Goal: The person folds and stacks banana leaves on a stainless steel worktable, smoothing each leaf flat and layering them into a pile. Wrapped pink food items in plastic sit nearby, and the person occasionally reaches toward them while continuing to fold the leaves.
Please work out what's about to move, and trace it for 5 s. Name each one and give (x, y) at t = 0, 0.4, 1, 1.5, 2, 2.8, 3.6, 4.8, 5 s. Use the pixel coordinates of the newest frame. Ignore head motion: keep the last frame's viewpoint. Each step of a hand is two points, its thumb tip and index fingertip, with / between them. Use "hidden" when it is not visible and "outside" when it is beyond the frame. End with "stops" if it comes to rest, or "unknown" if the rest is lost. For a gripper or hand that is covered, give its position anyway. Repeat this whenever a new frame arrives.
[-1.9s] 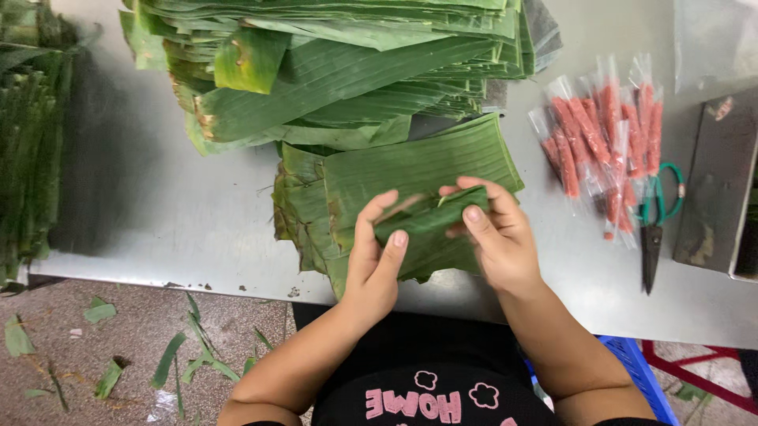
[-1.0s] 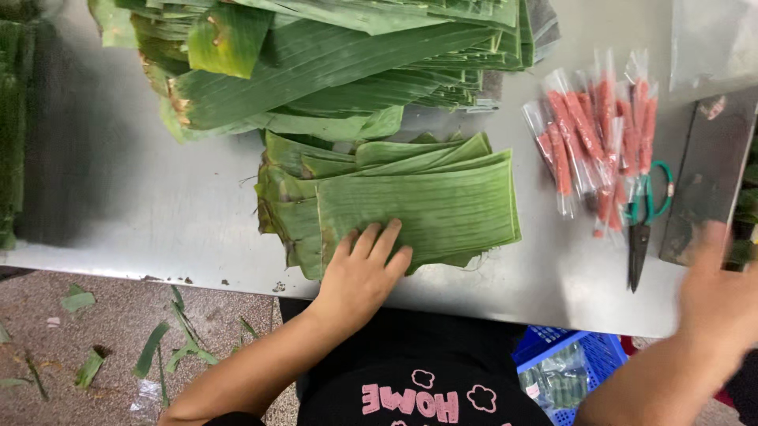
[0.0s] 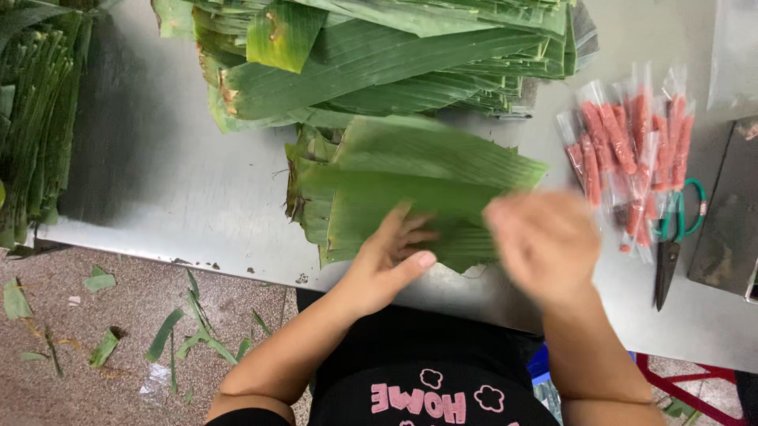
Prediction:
banana leaf sheet: (420, 201) (399, 196) (406, 196) (407, 204) (403, 202) (421, 217) (421, 212) (448, 206) (463, 219)
plastic-wrapped pink meat stick: hidden hidden (588, 166) (400, 209) (397, 219) hidden hidden hidden hidden
left hand: (426, 252)/(418, 207) (383, 235)/(386, 191) (379, 227)/(391, 205) (384, 258)/(381, 226) (378, 255)/(379, 238) (390, 255)/(408, 231) (378, 236)/(382, 222) (422, 233)/(408, 181) (424, 242)/(431, 204)
right hand: (489, 227)/(485, 220) (453, 227)/(454, 208) (597, 192)/(611, 186) (440, 237)/(428, 219) (438, 275)/(423, 230) (449, 251)/(433, 228) (451, 215)/(455, 191) (474, 221)/(496, 174) (496, 217)/(487, 188)

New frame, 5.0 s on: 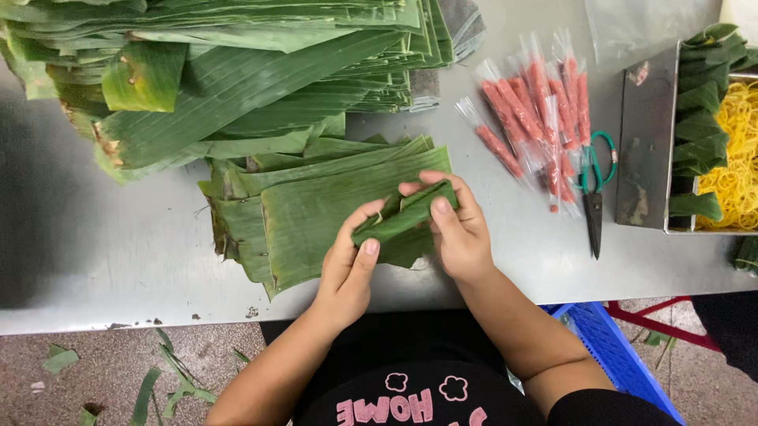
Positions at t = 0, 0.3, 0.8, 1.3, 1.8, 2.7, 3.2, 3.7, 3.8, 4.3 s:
banana leaf sheet: (405, 213) (496, 202) hidden hidden hidden hidden hidden hidden hidden hidden
banana leaf sheet: (320, 213) (320, 213) (320, 213) (322, 196) (240, 186) (347, 204) (361, 229) (350, 217) (348, 207) (349, 207)
left hand: (375, 243)/(375, 204) (387, 249)/(389, 210) (382, 262)/(384, 222) (315, 247)/(323, 230) (298, 246)/(258, 214) (360, 266)/(364, 251) (355, 276)/(367, 253) (324, 253)/(325, 234) (323, 247)/(320, 229) (315, 246)/(318, 232)
right hand: (437, 203)/(424, 177) (520, 213)/(523, 191) (714, 227)/(685, 238) (571, 183)/(607, 147) (395, 228)/(393, 213) (401, 261)/(390, 233) (400, 251)/(391, 236) (410, 213)/(397, 202) (403, 204)/(394, 191) (399, 205)/(396, 185)

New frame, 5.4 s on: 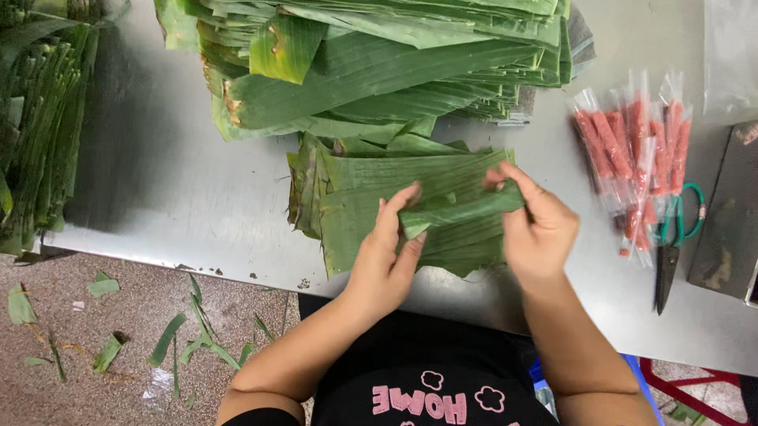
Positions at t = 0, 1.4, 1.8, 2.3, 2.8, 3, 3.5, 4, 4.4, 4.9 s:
banana leaf sheet: (367, 195) (417, 211) (409, 231) (390, 209) (415, 208) (417, 214) (429, 210) (428, 204) (429, 192) (430, 187)
plastic-wrapped pink meat stick: (591, 144) (591, 144) (591, 144) (591, 144) (584, 151) (451, 204) hidden hidden hidden hidden
left hand: (421, 233)/(410, 180) (373, 206)/(357, 187) (378, 232)/(361, 208) (357, 220)/(374, 189) (376, 236)/(389, 223) (397, 262)/(410, 244) (412, 235)/(411, 213) (384, 233)/(389, 215) (384, 224)/(386, 212) (374, 208)/(376, 193)
right hand: (500, 193)/(507, 156) (680, 253)/(710, 243) (460, 225)/(461, 202) (527, 190)/(532, 172) (590, 175)/(601, 168) (477, 244)/(475, 226) (431, 247)/(430, 226) (464, 226)/(461, 212) (460, 211)/(466, 184) (470, 201)/(473, 178)

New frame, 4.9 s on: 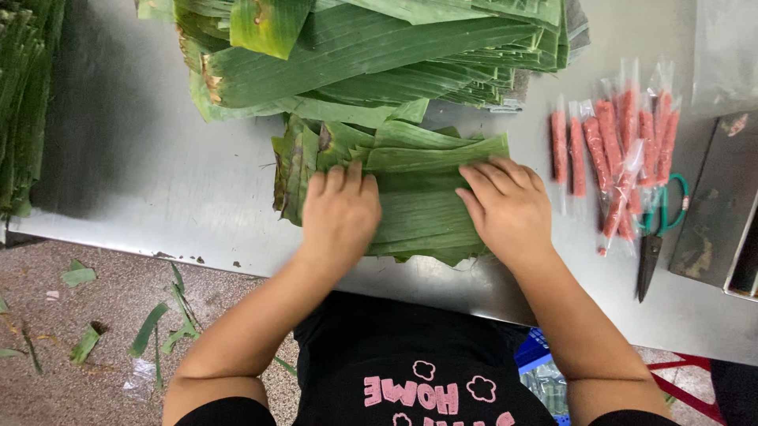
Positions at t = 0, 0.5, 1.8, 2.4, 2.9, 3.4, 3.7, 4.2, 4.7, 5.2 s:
banana leaf sheet: (420, 175) (451, 196) hidden hidden hidden hidden hidden hidden hidden hidden
banana leaf sheet: hidden (356, 185) (400, 165) (372, 178) (401, 193) (400, 204) (421, 201) (418, 198) (420, 199) (419, 186)
banana leaf sheet: hidden hidden (453, 197) (481, 168) (503, 178) (487, 171) (487, 176) (476, 160) (457, 164) (453, 164)
left hand: (363, 196)/(365, 180) (407, 218)/(402, 162) (354, 189)/(349, 182) (405, 242)/(401, 194) (391, 234)/(406, 221) (403, 240)/(417, 225) (402, 228)/(414, 205) (377, 217)/(385, 200) (381, 229)/(379, 218) (376, 210)/(374, 200)
right hand: (460, 190)/(464, 167) (498, 188)/(499, 148) (696, 224)/(733, 209) (437, 234)/(442, 222) (554, 172)/(569, 155) (440, 244)/(444, 225) (431, 235)/(424, 216) (451, 209)/(445, 193) (446, 207)/(452, 184) (461, 198)/(457, 178)

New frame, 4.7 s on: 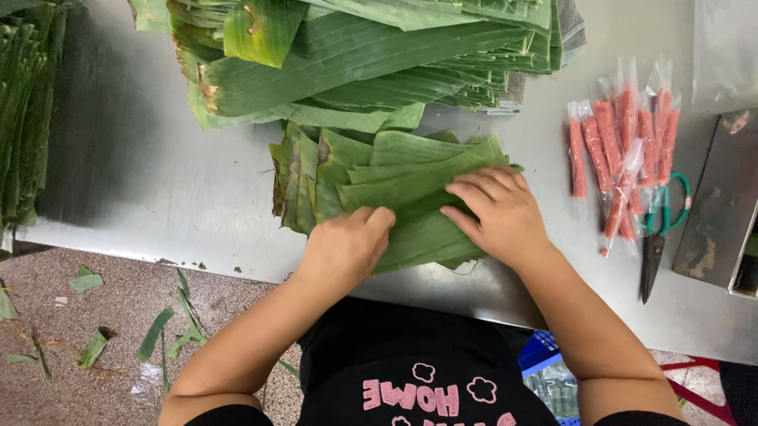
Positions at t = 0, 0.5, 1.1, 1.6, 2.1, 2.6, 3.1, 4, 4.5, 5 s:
banana leaf sheet: (420, 201) (419, 189) (452, 196) (471, 218) hidden hidden hidden hidden hidden hidden
banana leaf sheet: hidden hidden (365, 202) (365, 202) (394, 169) (386, 170) (413, 189) (383, 209) (394, 197) (383, 184)
plastic-wrapped pink meat stick: (577, 157) (577, 157) (577, 157) (577, 157) (577, 157) (577, 157) (577, 157) (577, 157) (570, 150) (565, 144)
left hand: (382, 232)/(380, 221) (377, 213)/(375, 203) (418, 215)/(409, 163) (444, 237)/(450, 215) (405, 235)/(409, 206) (390, 222)/(404, 202) (391, 230)/(386, 216) (378, 232)/(402, 192) (366, 223)/(380, 212) (359, 232)/(374, 216)
right hand: (447, 209)/(452, 186) (461, 199)/(457, 179) (478, 201)/(508, 150) (516, 220)/(502, 200) outside (486, 224)/(492, 199) (439, 233)/(439, 225) (501, 81)/(500, 67) (533, 146)/(548, 104) (564, 180)/(574, 164)

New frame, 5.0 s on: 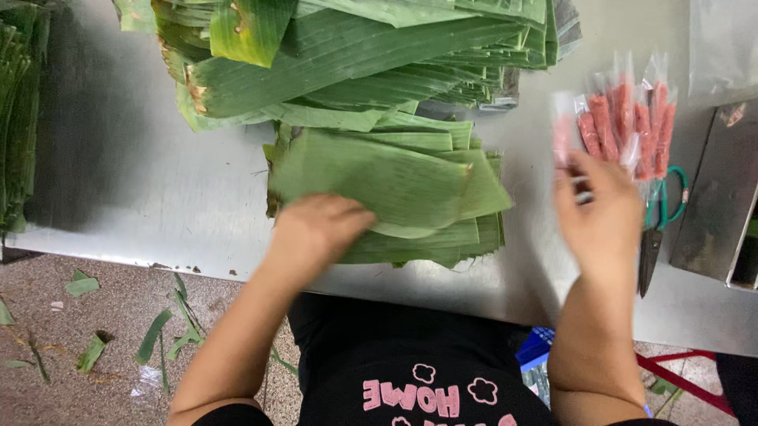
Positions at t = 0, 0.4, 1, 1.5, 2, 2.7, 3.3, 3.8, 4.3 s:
banana leaf sheet: (379, 183) (417, 212) (406, 220) (405, 214) (398, 187) (402, 168) (439, 195) (514, 214) hidden
banana leaf sheet: hidden hidden hidden hidden hidden hidden (371, 209) (371, 209) (402, 212)
left hand: (356, 231)/(370, 215) (402, 242)/(403, 230) (373, 242)/(377, 233) (363, 240)/(377, 220) (358, 203)/(357, 187) (362, 181)/(354, 175) (400, 221)/(401, 178) (432, 247)/(433, 191) (369, 203)/(354, 189)
right hand: (561, 175)/(570, 159) (439, 242)/(435, 224) (440, 243)/(431, 230) (457, 240)/(433, 209) (421, 208)/(443, 153) (448, 180)/(453, 141) (470, 205)/(477, 161) (549, 214)/(545, 188) (743, 261)/(745, 281)

